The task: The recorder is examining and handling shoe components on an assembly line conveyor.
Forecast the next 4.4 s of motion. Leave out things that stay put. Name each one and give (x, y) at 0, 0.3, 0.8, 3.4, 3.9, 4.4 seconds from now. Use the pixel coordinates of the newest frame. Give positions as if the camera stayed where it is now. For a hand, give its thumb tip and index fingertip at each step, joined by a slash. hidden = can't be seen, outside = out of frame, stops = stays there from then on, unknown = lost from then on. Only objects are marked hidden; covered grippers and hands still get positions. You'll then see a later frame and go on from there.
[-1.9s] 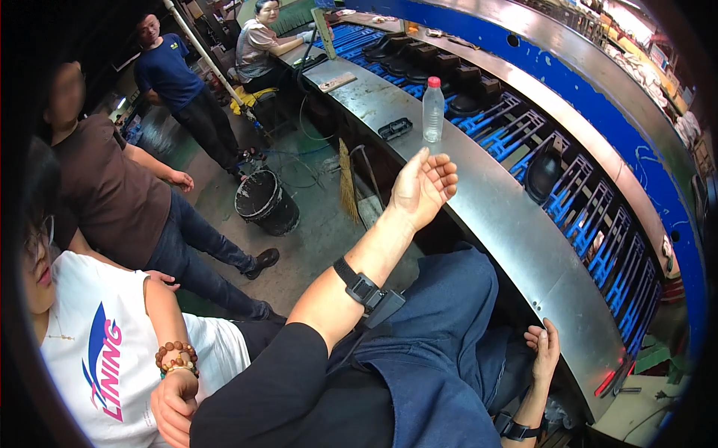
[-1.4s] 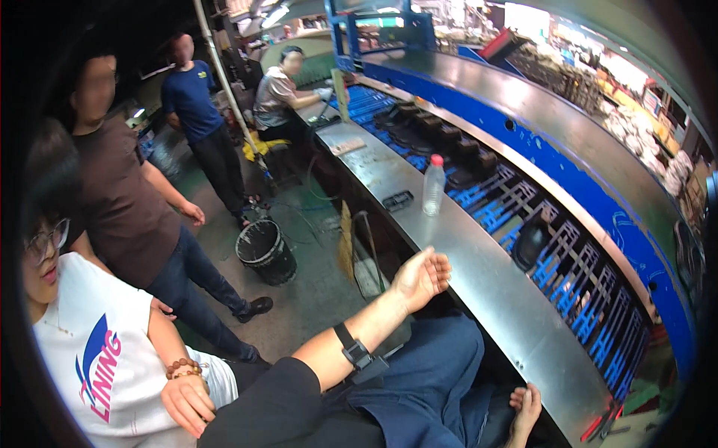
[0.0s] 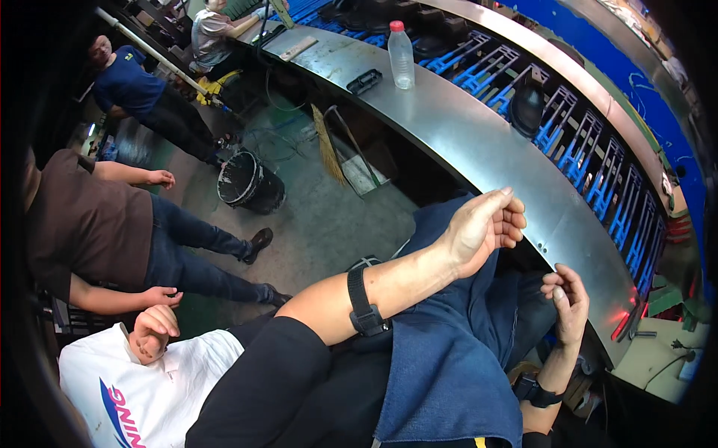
left hand: (502, 188)/(518, 210) (439, 186)/(445, 200) (452, 173)/(460, 188) (449, 171)/(456, 185) (479, 205)/(475, 197) (480, 250)/(487, 214)
right hand: (555, 291)/(557, 268) (553, 271)/(552, 257) (555, 256)/(555, 238) (593, 264)/(575, 246) (556, 272)/(559, 267) (555, 273)/(558, 269)

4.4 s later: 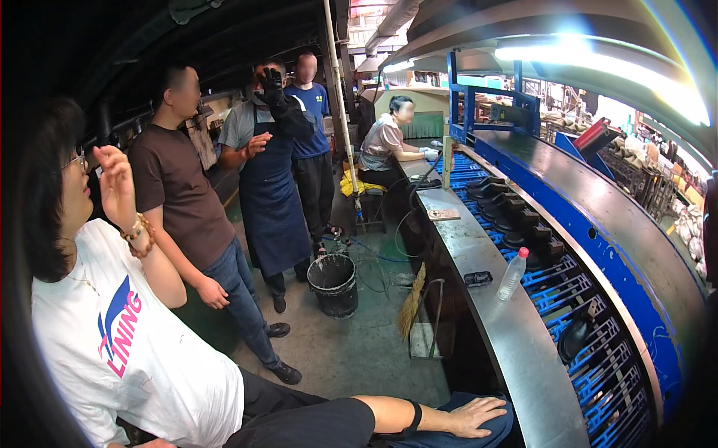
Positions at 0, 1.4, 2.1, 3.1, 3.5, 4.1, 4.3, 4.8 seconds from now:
black leather shoe on a brown last: (576, 335) (576, 335) (576, 335) (576, 335) (576, 335) (574, 317) (577, 307) (576, 300)
left hand: (485, 433)/(505, 410) (482, 446)/(498, 440) (501, 420)/(508, 410) (498, 418)/(504, 410) (504, 420)/(508, 411) (559, 359)/(570, 344) (563, 341)/(574, 329) (517, 407)/(536, 392)

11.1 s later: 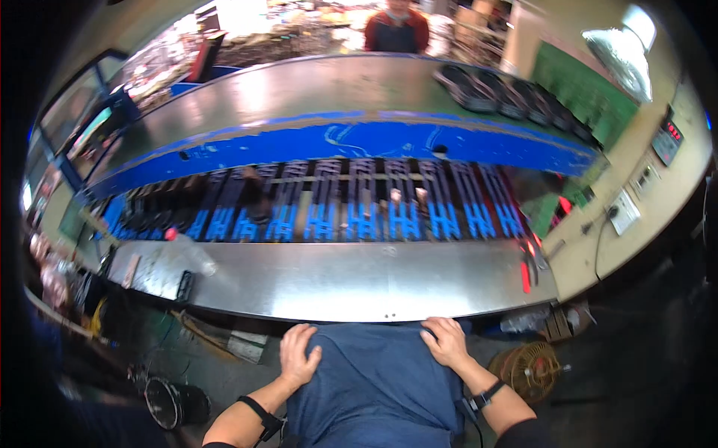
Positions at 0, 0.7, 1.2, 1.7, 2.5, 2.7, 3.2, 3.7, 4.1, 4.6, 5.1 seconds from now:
left hand: (320, 350)/(313, 331) (316, 350)/(311, 331) (316, 345)/(312, 326) (320, 340)/(314, 323) (268, 251)/(302, 244) (274, 265)/(304, 257) (330, 315)/(332, 311) (355, 319)/(355, 313) (352, 321)/(351, 315) (355, 324)/(354, 318) (356, 327)/(356, 320)
right hand: (423, 334)/(426, 325) (489, 282)/(460, 282) (550, 197)/(511, 176) (555, 203)/(527, 184) (518, 278)/(490, 271) (520, 284)/(493, 278) (515, 285)/(503, 283) (511, 279)/(502, 278) (500, 295)/(491, 293) (494, 298)/(486, 298) (490, 299)/(484, 298)

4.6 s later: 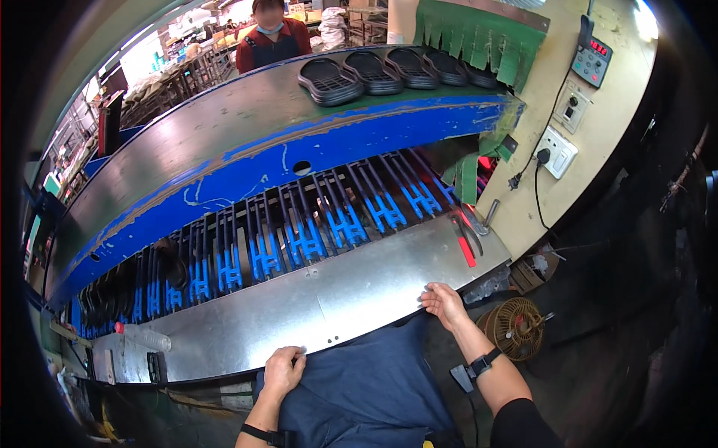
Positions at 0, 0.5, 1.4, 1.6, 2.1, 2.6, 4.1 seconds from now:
left hand: (303, 358)/(301, 352) (306, 360)/(303, 353) (357, 311)/(352, 288) (355, 312)/(351, 288) (352, 317)/(347, 291) (360, 297)/(358, 274) (259, 371)/(268, 361)
right hand: (436, 284)/(428, 286) (433, 285)/(427, 285) (451, 167)/(457, 166) (476, 189)/(480, 184) (499, 220)/(501, 210) (433, 185)/(433, 182) (414, 373)/(387, 382)

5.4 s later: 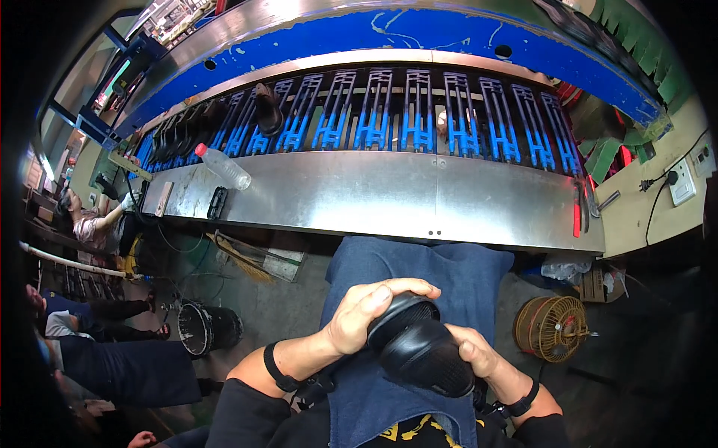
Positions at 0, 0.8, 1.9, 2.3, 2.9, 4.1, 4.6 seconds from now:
black rubber shoe sole: (395, 315) (411, 318) (421, 337) (445, 314) (477, 292) (412, 305) (431, 322)
black shoe upper on a green last: (426, 358) (440, 356) (443, 363) (465, 344) (480, 335) (373, 320) (384, 327)
left hand: (383, 291)/(427, 290) (401, 301)/(440, 297) (423, 377)/(440, 325) (455, 354)/(448, 286) (445, 331)/(471, 269) (348, 287)/(397, 268) (360, 291)/(421, 284)
right hand: (463, 344)/(425, 339) (468, 334)/(429, 335) (473, 342)/(428, 340) (497, 322)/(447, 322) (507, 304)/(466, 293) (396, 312)/(407, 255) (435, 295)/(420, 261)

